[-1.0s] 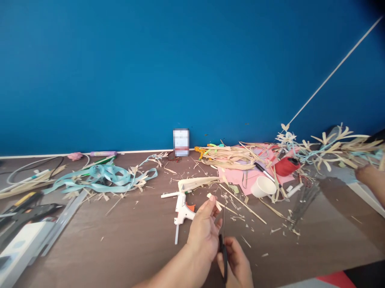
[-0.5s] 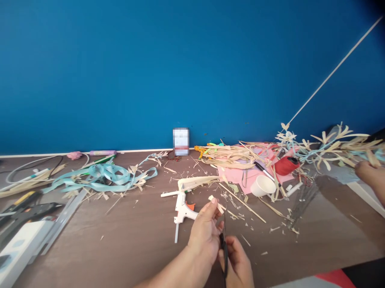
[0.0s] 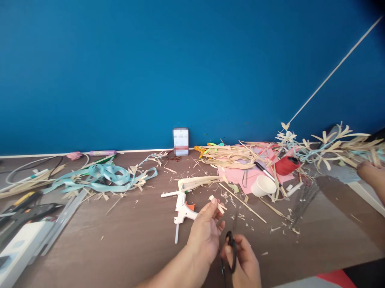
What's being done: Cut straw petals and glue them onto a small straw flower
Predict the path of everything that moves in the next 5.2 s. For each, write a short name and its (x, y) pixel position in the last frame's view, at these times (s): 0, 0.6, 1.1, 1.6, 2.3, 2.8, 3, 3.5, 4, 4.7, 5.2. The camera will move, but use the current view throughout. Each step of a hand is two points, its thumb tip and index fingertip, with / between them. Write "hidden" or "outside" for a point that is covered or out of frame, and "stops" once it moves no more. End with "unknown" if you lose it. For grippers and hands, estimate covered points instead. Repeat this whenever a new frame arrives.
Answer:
black-handled scissors: (232, 235) (243, 217) (241, 216) (239, 214) (232, 219) (242, 211) (245, 206) (244, 204) (240, 204) (233, 202) (213, 214)
small straw petal piece: (217, 204) (221, 207) (222, 209) (221, 210) (220, 210) (224, 209) (228, 212) (228, 212) (226, 214) (223, 212) (201, 207)
left hand: (216, 198)/(217, 204) (221, 204)/(225, 211) (222, 205)/(225, 211) (221, 205)/(226, 207) (221, 203)/(225, 208) (224, 207)/(228, 214) (228, 210)/(232, 222) (226, 211)/(231, 225) (223, 212)/(226, 224) (222, 213)/(224, 216) (204, 200)/(202, 206)
right hand: (226, 242)/(228, 245) (228, 223)/(235, 217) (229, 218)/(235, 216) (227, 220)/(232, 217) (224, 221)/(228, 220) (230, 215)/(235, 211) (233, 211)/(239, 208) (233, 212)/(238, 209) (228, 214)/(235, 211) (226, 212)/(231, 208) (210, 220)/(215, 219)

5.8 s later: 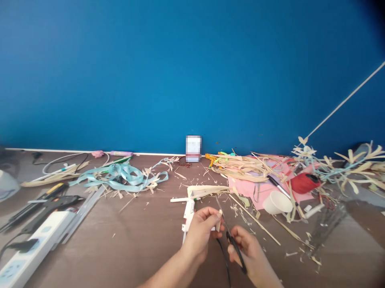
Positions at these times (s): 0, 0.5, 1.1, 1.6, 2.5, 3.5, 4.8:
black-handled scissors: (229, 233) (231, 237) (232, 239) (250, 251) (248, 245) (246, 249) (244, 249)
small straw petal piece: (218, 221) (219, 221) (221, 222) (215, 222) (209, 215) (211, 213) (218, 229)
left hand: (222, 213)/(220, 218) (222, 213)/(221, 219) (224, 215)/(221, 220) (215, 223)/(213, 225) (219, 227)/(216, 220) (217, 213)/(216, 219) (225, 235)/(223, 240)
right hand: (225, 246)/(235, 246) (226, 246)/(236, 249) (227, 248)/(238, 251) (258, 275)/(261, 263) (250, 265)/(260, 257) (246, 268)/(258, 263) (253, 273)/(258, 262)

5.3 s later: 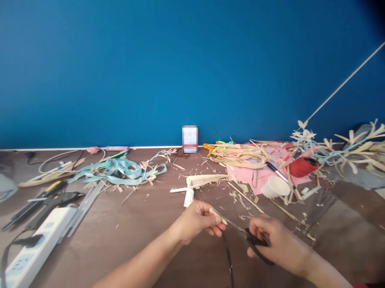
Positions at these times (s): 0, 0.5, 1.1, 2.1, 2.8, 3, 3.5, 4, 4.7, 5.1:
black-handled scissors: (244, 232) (243, 230) (230, 216) (226, 213) (234, 203) (237, 203) (242, 202) (243, 203) (246, 208) (247, 210)
small straw petal piece: (218, 216) (220, 221) (225, 231) (221, 232) (219, 219) (217, 216) (219, 213) stops
left hand: (224, 220)/(224, 225) (226, 225)/(225, 229) (225, 247)/(230, 244) (217, 242)/(222, 246) (223, 228)/(223, 223) (223, 217)/(220, 218) (226, 215)/(222, 209) (217, 211)/(219, 211) (220, 213)/(217, 207) (223, 213)/(224, 213)
right hand: (251, 250)/(256, 242) (245, 243)/(254, 239) (232, 227)/(231, 218) (229, 224)/(227, 213) (226, 215)/(230, 208) (225, 213)/(231, 208) (227, 208)/(232, 207) (228, 208)/(231, 206) (228, 209)/(232, 208) (228, 212)/(233, 210)

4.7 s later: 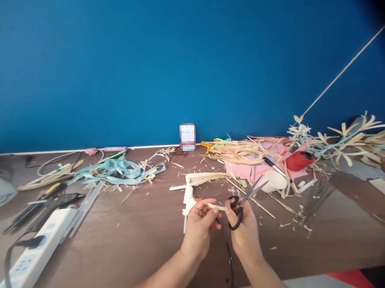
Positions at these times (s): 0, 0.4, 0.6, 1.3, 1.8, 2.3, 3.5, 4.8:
black-handled scissors: (243, 202) (245, 203) (246, 204) (244, 207) (237, 222) (235, 224) (238, 223) (245, 218)
left hand: (218, 208)/(215, 202) (221, 208)/(222, 208) (223, 210)/(226, 213) (218, 205)/(218, 208) (215, 204)/(214, 208) (217, 207)/(215, 210) stops
right hand: (226, 204)/(230, 203) (226, 206)/(231, 204) (228, 206)/(232, 204) (228, 208)/(233, 205) (247, 241)/(249, 228) (246, 242)/(249, 230) (250, 240)/(256, 228) (246, 228)/(259, 228)

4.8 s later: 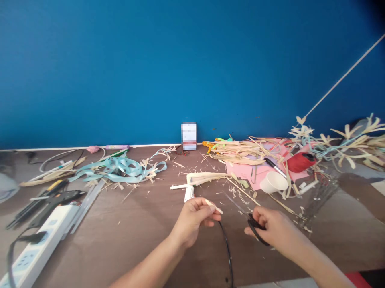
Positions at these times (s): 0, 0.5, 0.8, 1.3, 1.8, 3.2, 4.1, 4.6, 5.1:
black-handled scissors: (247, 218) (232, 222) stops
small straw petal piece: (214, 206) (214, 200) (211, 194) (212, 192) (213, 197) (207, 208) (212, 201) (208, 216) (211, 214)
thin wooden stick: (250, 198) (250, 198) (249, 199) (220, 195) (212, 198) (232, 202) (206, 205) (205, 212) (213, 211)
left hand: (216, 207)/(214, 211) (220, 200)/(214, 202) (216, 194)/(211, 195) (213, 193)/(212, 200) (214, 201)/(214, 205) (200, 216)/(197, 221) (211, 209)/(210, 215) (207, 219)/(208, 227) (206, 219)/(204, 225)
right hand: (246, 228)/(259, 228) (252, 208)/(251, 211) (253, 200)/(250, 201) (226, 197)/(224, 200) (212, 196)/(214, 203) (235, 193)/(241, 210) (207, 207)/(209, 220) (207, 209)/(214, 234) (217, 201)/(223, 225)

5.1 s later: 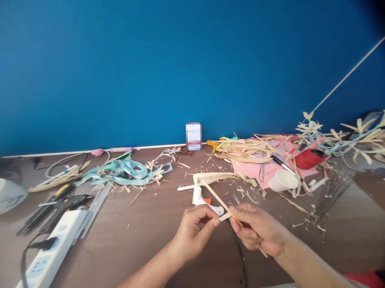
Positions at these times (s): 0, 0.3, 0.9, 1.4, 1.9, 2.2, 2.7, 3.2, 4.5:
small straw petal piece: (224, 217) (218, 206) (222, 211) (219, 217) (220, 203) (220, 202) (222, 201) (224, 202) hidden
thin wooden stick: (234, 217) (233, 206) (221, 215) (268, 202) (234, 198) (234, 197) (233, 200) (233, 199) (237, 171)
left hand: (219, 222)/(218, 228) (217, 213)/(215, 218) (221, 218)/(223, 222) (216, 228)/(214, 233) (221, 213)/(220, 214) (223, 211)/(221, 212) (225, 212)/(225, 210) (226, 210)/(226, 216) (190, 192)/(191, 196)
right hand: (230, 203)/(238, 227) (233, 197)/(232, 212) (219, 216)/(226, 232) (258, 191)/(263, 211) (221, 201)/(225, 207) (222, 199)/(223, 204) (219, 205)/(223, 210) (220, 204)/(226, 207) (231, 174)/(229, 175)

